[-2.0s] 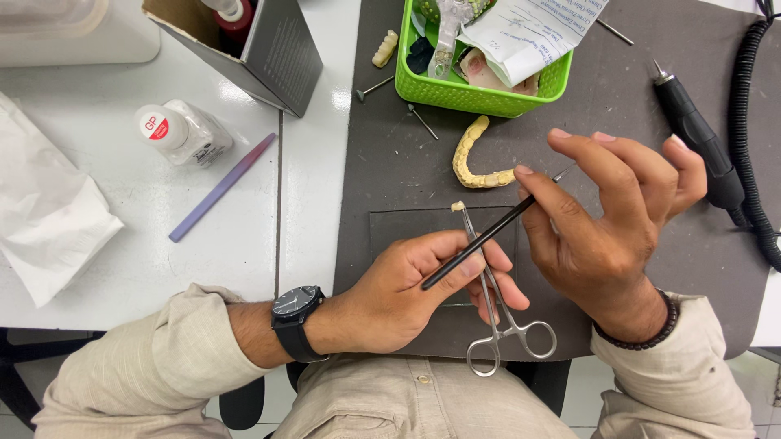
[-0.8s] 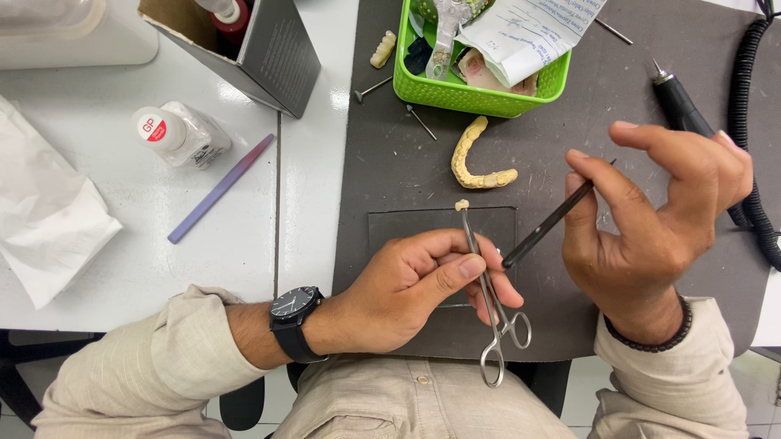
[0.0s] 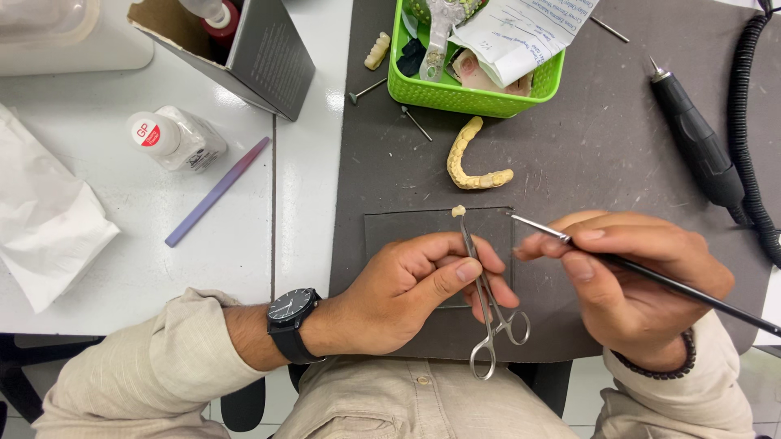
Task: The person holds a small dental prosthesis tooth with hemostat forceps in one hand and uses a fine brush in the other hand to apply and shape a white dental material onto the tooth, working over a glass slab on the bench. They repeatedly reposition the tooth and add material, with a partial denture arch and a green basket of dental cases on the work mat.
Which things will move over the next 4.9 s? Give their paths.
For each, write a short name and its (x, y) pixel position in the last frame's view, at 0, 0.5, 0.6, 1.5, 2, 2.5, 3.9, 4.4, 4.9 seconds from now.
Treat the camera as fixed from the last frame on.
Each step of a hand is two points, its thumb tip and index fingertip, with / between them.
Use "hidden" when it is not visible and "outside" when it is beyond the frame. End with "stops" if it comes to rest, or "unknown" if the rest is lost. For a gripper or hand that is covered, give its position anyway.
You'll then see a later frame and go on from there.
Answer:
fine black-handled brush: (647, 273) (633, 291) (633, 291) (629, 291) (624, 291) (624, 290) (657, 216) (682, 159) (510, 211)
right hand: (582, 249)/(590, 231) (546, 248)/(551, 235) (545, 248)/(551, 236) (544, 249)/(548, 236) (540, 250)/(547, 237) (540, 249)/(546, 237) (575, 178)/(573, 164) (706, 150)/(693, 135) (537, 191)/(536, 177)

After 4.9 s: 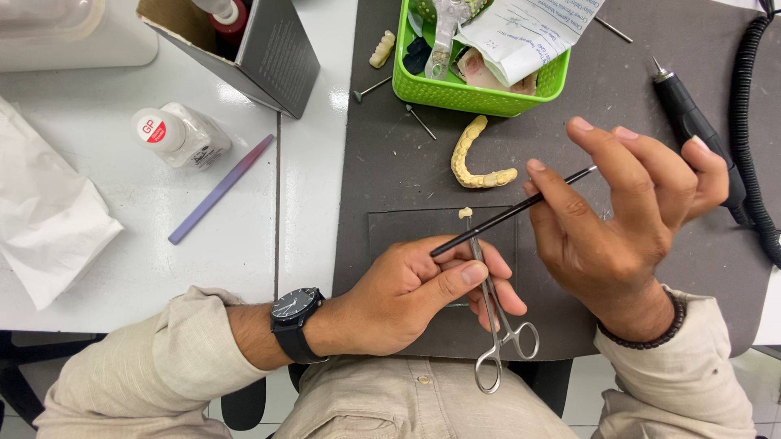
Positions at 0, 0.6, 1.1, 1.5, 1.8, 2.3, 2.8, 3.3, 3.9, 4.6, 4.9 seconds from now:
fine black-handled brush: (515, 210) (516, 223) (526, 219) (658, 219) (631, 266) (628, 304) (625, 301) (625, 301) (627, 299) (523, 225) (487, 232)
right hand: (542, 190)/(541, 175) (538, 191)/(530, 173) (558, 186)/(544, 173) (642, 224)/(651, 195) (607, 274)/(606, 241) (563, 282)/(586, 260) (556, 275)/(581, 253) (555, 274)/(584, 251) (564, 272)/(599, 249) (551, 196)/(555, 174) (533, 199)/(526, 184)

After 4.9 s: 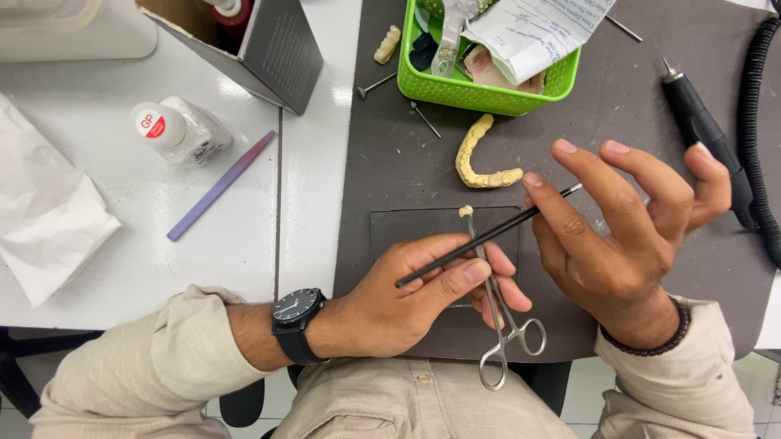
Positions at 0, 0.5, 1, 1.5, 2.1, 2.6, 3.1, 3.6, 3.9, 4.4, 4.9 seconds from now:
steel hemostat forceps: (489, 282) (491, 284) (491, 284) (486, 281) (471, 296) (464, 292) (468, 291) (469, 293) (474, 298) (480, 289) (479, 281)
fine black-handled brush: (492, 233) (497, 226) (628, 203) (560, 225) (577, 251) (569, 258) (564, 255) (563, 259) (564, 260) (717, 268) (691, 267)
small prosthetic tooth: (465, 211) (467, 213) (464, 214) (461, 213) (501, 230) (496, 225) (489, 221) (492, 226) (491, 236) (488, 216) (467, 205)
left hand: (478, 267)/(507, 275) (479, 269)/(507, 276) (476, 266)/(511, 280) (474, 260)/(509, 275) (473, 271)/(491, 307) (467, 268)/(484, 306) (469, 265)/(489, 296) (470, 270)/(497, 295) (472, 275)/(504, 291) (477, 276)/(515, 256) (478, 276)/(498, 265)
right hand: (539, 200)/(533, 185) (552, 197)/(543, 181) (584, 187)/(585, 164) (592, 185)/(589, 174) (614, 204)/(616, 194) (606, 214)/(605, 199) (602, 213)/(600, 199) (602, 215)/(600, 202) (602, 217)/(602, 204) (630, 204)/(645, 185) (642, 246)/(646, 220)

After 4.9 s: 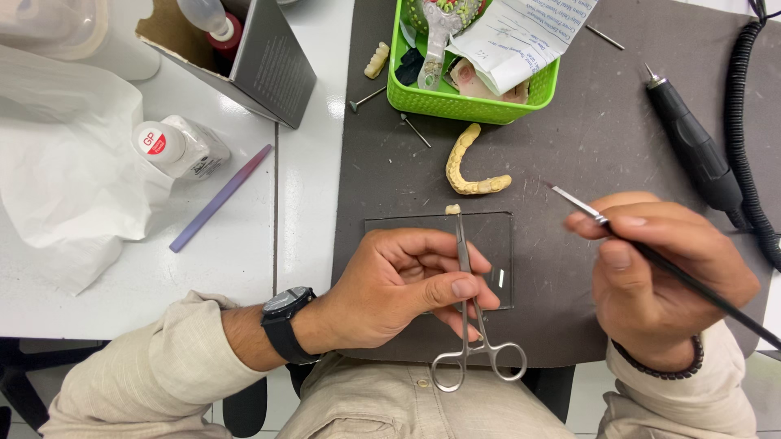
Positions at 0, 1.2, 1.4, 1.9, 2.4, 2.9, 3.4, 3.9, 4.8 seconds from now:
steel hemostat forceps: (466, 283) (455, 255) (455, 255) (460, 246) (460, 260) (473, 249) (429, 231) (431, 216) (441, 231)
fine black-handled brush: (665, 265) (602, 305) (632, 316) (588, 322) (564, 311) (570, 299) (614, 298) (622, 322) (620, 321)
small prosthetic tooth: (453, 210) (395, 183) (392, 179) (408, 248) (442, 285) (448, 258) (445, 269) (438, 211) (464, 291)
left hand: (464, 278)/(485, 267) (440, 242)/(457, 242) (439, 239)/(453, 233) (447, 262)/(452, 236) (456, 282)/(468, 252) (460, 284)/(471, 243) (451, 252)/(458, 237) (448, 214)/(449, 200) (462, 262)/(475, 243)
right hand: (618, 245)/(622, 220) (506, 279)/(511, 251) (541, 287)/(544, 260) (494, 267)/(515, 257) (482, 263)/(496, 252) (493, 243)/(510, 231) (540, 231)/(562, 222) (558, 247)/(576, 242) (565, 251)/(582, 244)

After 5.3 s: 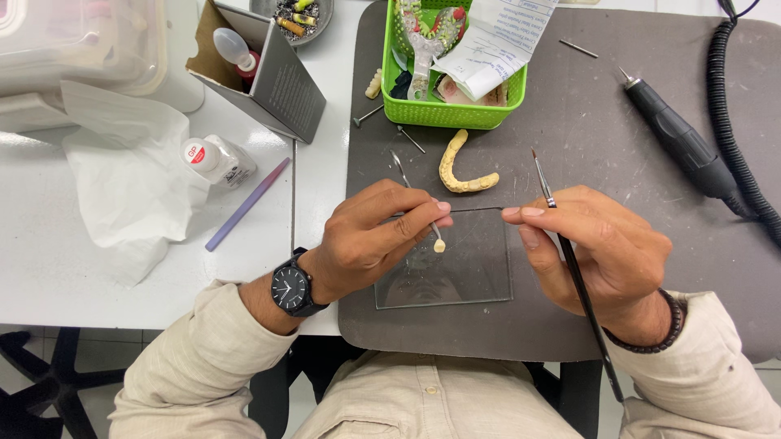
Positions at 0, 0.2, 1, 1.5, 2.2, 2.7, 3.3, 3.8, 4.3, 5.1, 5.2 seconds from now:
steel hemostat forceps: (420, 205) (430, 190) (392, 197) (401, 216) (439, 259) (421, 223) (424, 202) (412, 179) (416, 176) (438, 213) (435, 208)
fine black-handled brush: (576, 272) (573, 265) (646, 244) (510, 293) (496, 283) (530, 274) (612, 341) hidden hidden (610, 359) (613, 356)
small prosthetic tooth: (439, 246) (436, 228) (383, 128) (384, 143) (421, 245) (415, 215) (426, 198) (450, 201) (449, 209) (449, 209) (444, 201)
left hand: (442, 233)/(448, 206) (440, 222)/(450, 197) (392, 175)/(415, 147) (398, 202)/(425, 178) (433, 258)/(446, 230) (424, 218)/(437, 182) (423, 204)/(432, 188) (435, 203)/(452, 190) (429, 207)/(459, 195) (433, 220)/(452, 205) (432, 220)/(449, 203)
right hand: (524, 216)/(533, 205) (525, 212)/(532, 203) (549, 185)/(543, 167) (461, 273)/(473, 248) (447, 270)/(465, 259) (481, 244)/(503, 234) (587, 330)/(564, 278) outside outside (644, 409)/(574, 303) (625, 385)/(582, 300)

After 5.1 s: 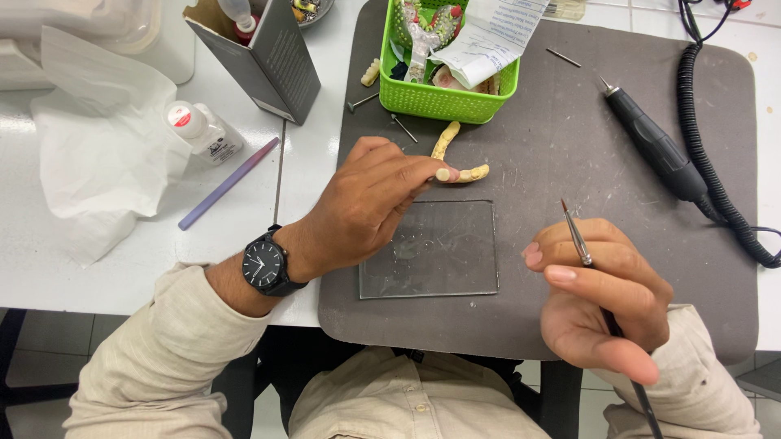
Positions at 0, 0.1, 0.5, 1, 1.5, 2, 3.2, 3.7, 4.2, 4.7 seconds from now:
steel hemostat forceps: (431, 178) (428, 172) (428, 170) (435, 192) (426, 159) (433, 179) (437, 186) stops
fine black-handled brush: (609, 320) (614, 312) (657, 288) (626, 263) (630, 254) (620, 290) stops
small prosthetic tooth: (442, 174) (438, 165) (436, 162) (451, 192) (443, 159) (448, 182) (451, 190) stops
left hand: (424, 189)/(447, 167) (424, 187)/(444, 165) (424, 185)/(441, 168) (413, 201)/(438, 180) (425, 171)/(439, 141) (431, 190)/(441, 170) (432, 197)/(445, 175) stops
right hand: (647, 368)/(570, 267) (628, 340)/(580, 259) (597, 258)/(586, 219) (574, 254)/(600, 227) (562, 232)/(594, 213) (527, 245)/(562, 227) (522, 242)/(556, 226) stops

